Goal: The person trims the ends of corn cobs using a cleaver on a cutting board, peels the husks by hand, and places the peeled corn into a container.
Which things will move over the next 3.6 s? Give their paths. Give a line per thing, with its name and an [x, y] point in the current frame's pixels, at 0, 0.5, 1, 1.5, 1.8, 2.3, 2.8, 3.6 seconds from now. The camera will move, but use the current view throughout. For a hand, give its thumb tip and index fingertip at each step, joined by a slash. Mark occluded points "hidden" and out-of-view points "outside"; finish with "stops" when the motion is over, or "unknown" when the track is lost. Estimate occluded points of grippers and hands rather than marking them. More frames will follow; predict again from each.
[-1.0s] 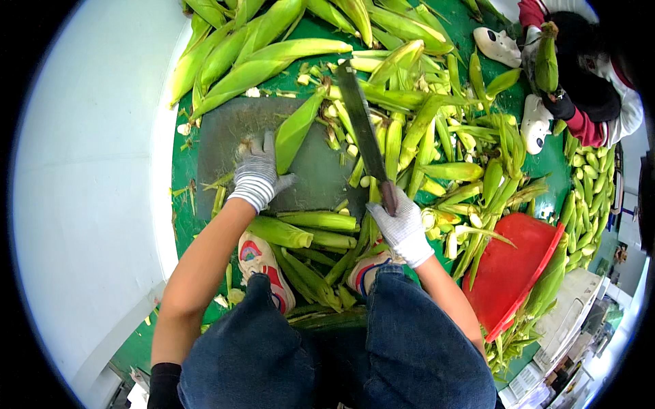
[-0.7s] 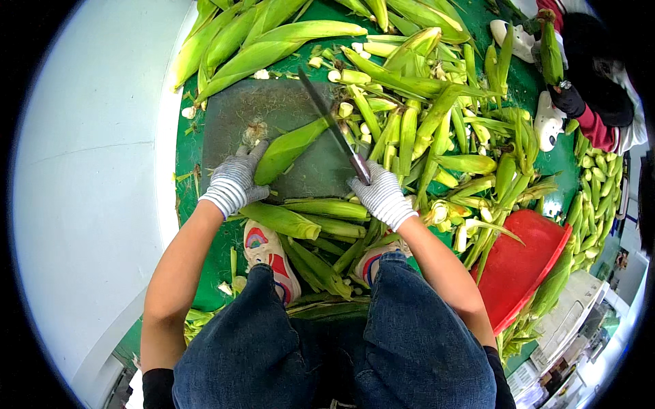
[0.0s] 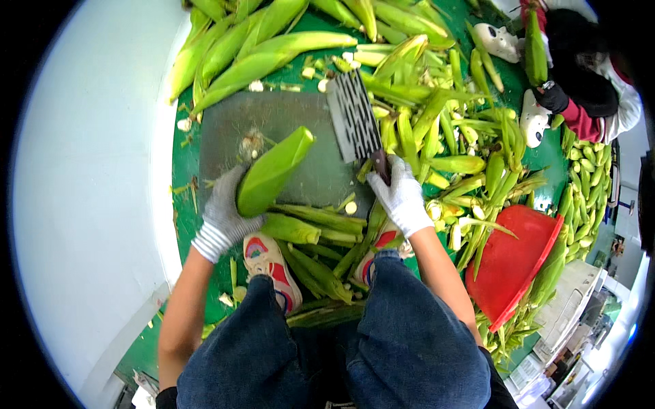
green corn cob in husk: [272, 174] [288, 193] [246, 182] [256, 162] [263, 149] [278, 176] [260, 205] [566, 290]
steel cleaver with dark handle: [357, 125] [339, 128] stops
left hand: [258, 216]/[240, 164] [311, 208]/[296, 159] [251, 189]/[236, 148] [201, 128]/[204, 111] [235, 157]/[237, 155] [266, 182]/[268, 177] [289, 214]/[257, 167] [202, 82]/[198, 64]
right hand: [366, 178]/[383, 160] [302, 216]/[310, 193] [257, 193]/[272, 185] [227, 140]/[239, 127] [283, 145]/[293, 135] [299, 169]/[295, 148] [289, 185]/[279, 171] [567, 306]/[566, 293]

